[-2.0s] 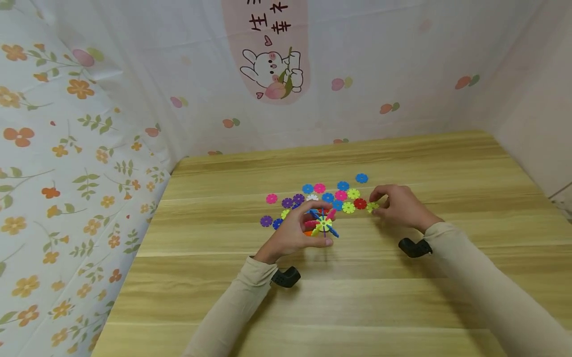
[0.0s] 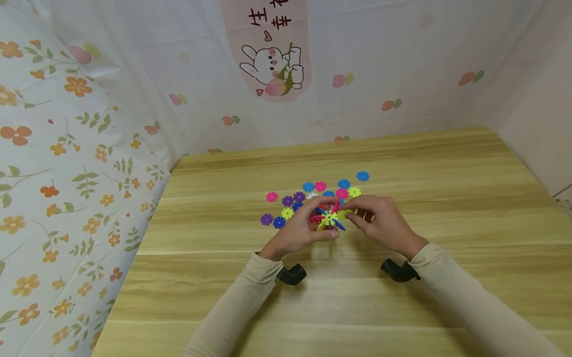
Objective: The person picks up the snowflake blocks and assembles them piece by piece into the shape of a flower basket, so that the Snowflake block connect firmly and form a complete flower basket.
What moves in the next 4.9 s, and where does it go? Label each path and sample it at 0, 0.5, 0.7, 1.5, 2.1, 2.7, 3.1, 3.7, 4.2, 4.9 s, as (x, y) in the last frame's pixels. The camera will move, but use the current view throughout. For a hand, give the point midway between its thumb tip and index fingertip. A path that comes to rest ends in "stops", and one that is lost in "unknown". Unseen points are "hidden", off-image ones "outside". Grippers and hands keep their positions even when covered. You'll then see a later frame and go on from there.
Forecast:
multicolored snowflake block assembly: (328, 217) (328, 216) (328, 217) (326, 217) (330, 205) (313, 215) (314, 217) (316, 218) (318, 217) (318, 212)
red snowflake block: hidden hidden hidden hidden hidden hidden (360, 201) (357, 202) (357, 205) (342, 205)
left hand: (342, 217) (343, 217) (344, 217) (339, 217) (326, 203) (323, 212) (323, 215) (326, 216) (329, 215) (324, 205)
right hand: (347, 215) (346, 217) (347, 217) (343, 219) (345, 213) (349, 219) (362, 206) (363, 204) (361, 206) (347, 205)

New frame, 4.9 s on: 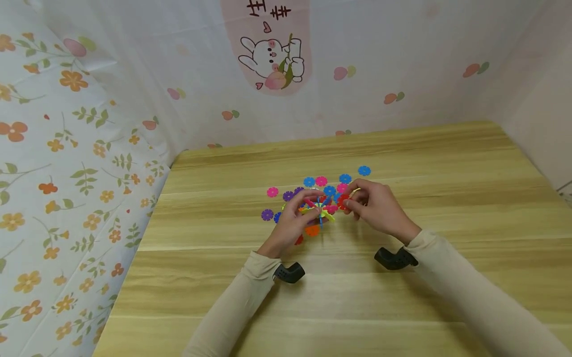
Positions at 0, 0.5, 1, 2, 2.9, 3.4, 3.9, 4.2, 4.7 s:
red snowflake block: (343, 201) (343, 200) (342, 201) (337, 206) (321, 215) (327, 219) (327, 218) (331, 217) (339, 219)

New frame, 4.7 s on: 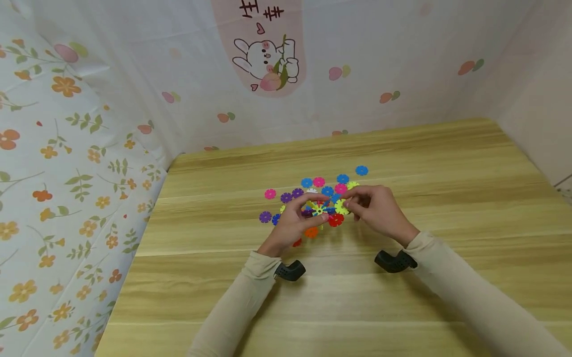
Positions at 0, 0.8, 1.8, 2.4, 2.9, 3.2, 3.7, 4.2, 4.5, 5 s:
multicolored snowflake block assembly: (319, 210) (323, 208) (314, 203) (307, 213) (311, 215) (311, 215) (312, 211) (314, 209) (315, 208) (318, 207)
red snowflake block: (336, 220) (341, 219) (315, 217) hidden hidden hidden hidden hidden hidden hidden
yellow snowflake block: (341, 207) (342, 204) (326, 212) (316, 221) (321, 225) (322, 223) (323, 220) (324, 219) (326, 218) (332, 218)
yellow snowflake block: (353, 185) (353, 185) (353, 185) (353, 187) (353, 187) (355, 191) (347, 198) (339, 204) stops
left hand: (331, 208) (337, 206) (323, 195) (318, 207) (324, 212) (324, 211) (326, 206) (326, 206) (328, 205) (332, 205)
right hand: (347, 204) (345, 201) (334, 209) (351, 198) (356, 190) (358, 193) (352, 197) (344, 202) stops

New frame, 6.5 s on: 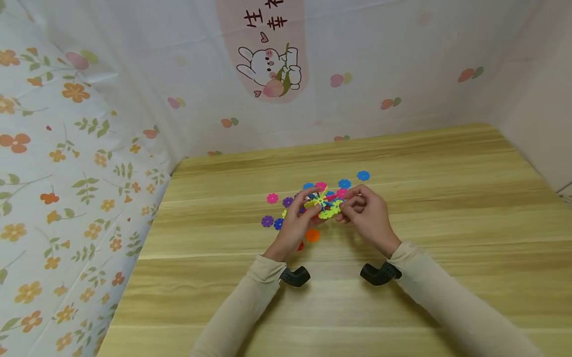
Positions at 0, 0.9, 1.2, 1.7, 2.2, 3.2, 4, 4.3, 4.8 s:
multicolored snowflake block assembly: (322, 203) (308, 218) (312, 220) (316, 218) (317, 214) (319, 213) (324, 211) stops
red snowflake block: hidden (292, 219) (296, 221) (301, 219) (302, 214) (304, 214) (308, 213) stops
yellow snowflake block: (325, 214) (308, 229) (311, 232) (316, 229) (318, 225) (320, 223) (325, 221) stops
yellow snowflake block: (336, 207) (319, 226) (323, 230) (329, 227) (330, 222) (332, 221) (338, 217) stops
pink snowflake block: (341, 193) (341, 193) (342, 193) (353, 200) (352, 203) (344, 206) (348, 205) (349, 201) (351, 199)
left hand: (324, 197) (318, 213) (322, 217) (326, 215) (328, 210) (331, 208) (334, 206) stops

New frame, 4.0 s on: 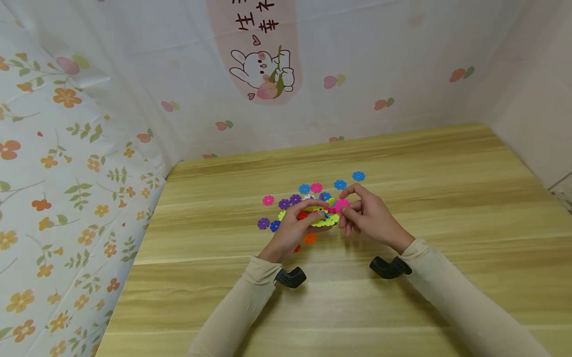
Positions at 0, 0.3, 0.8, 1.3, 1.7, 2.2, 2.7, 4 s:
multicolored snowflake block assembly: (318, 213) (319, 210) (320, 210) (319, 211) (321, 212) (322, 200) (312, 208) (305, 211)
red snowflake block: (302, 215) (303, 213) (303, 212) (304, 213) (307, 215) (306, 202) (294, 198) hidden
pink snowflake block: (341, 206) (343, 203) (344, 201) (341, 204) (342, 204) (340, 203) (326, 217) (318, 222)
left hand: (329, 208) (329, 207) (329, 205) (330, 207) (332, 208) (324, 193) (323, 206) (316, 208)
right hand: (343, 205) (347, 201) (348, 200) (344, 204) (343, 205) (342, 203) (335, 218) (341, 212)

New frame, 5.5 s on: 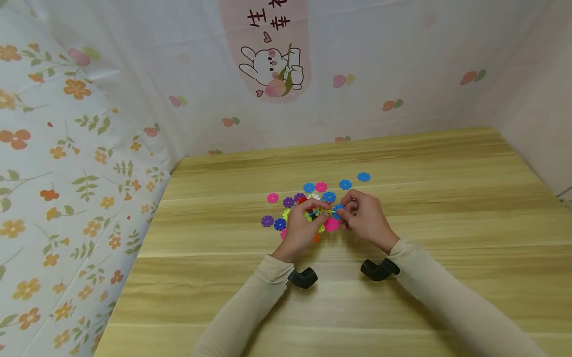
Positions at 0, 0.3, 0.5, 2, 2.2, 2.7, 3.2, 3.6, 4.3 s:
multicolored snowflake block assembly: (317, 213) (319, 210) (316, 206) (308, 206) (309, 206) (310, 206) (310, 204) (312, 205) (315, 207)
red snowflake block: (303, 201) (307, 200) (305, 199) (298, 192) (300, 191) (303, 190) stops
pink snowflake block: (332, 225) (330, 221) (325, 218) (305, 221) (307, 221) (308, 220) (309, 219) (312, 219) hidden
light blue snowflake block: (337, 211) (338, 208) (333, 208) (314, 218) (317, 217) (318, 217) (318, 216) (321, 216) (326, 220)
light blue snowflake block: (329, 197) (329, 197) (329, 197) (331, 199) (334, 201) (339, 210) (335, 205) stops
left hand: (334, 211) (328, 203) (322, 198) (314, 204) (316, 203) (319, 203) (320, 201) (322, 202) (328, 204)
right hand: (343, 211) (342, 206) (339, 205) (336, 201) (340, 203) (344, 210) (340, 205) stops

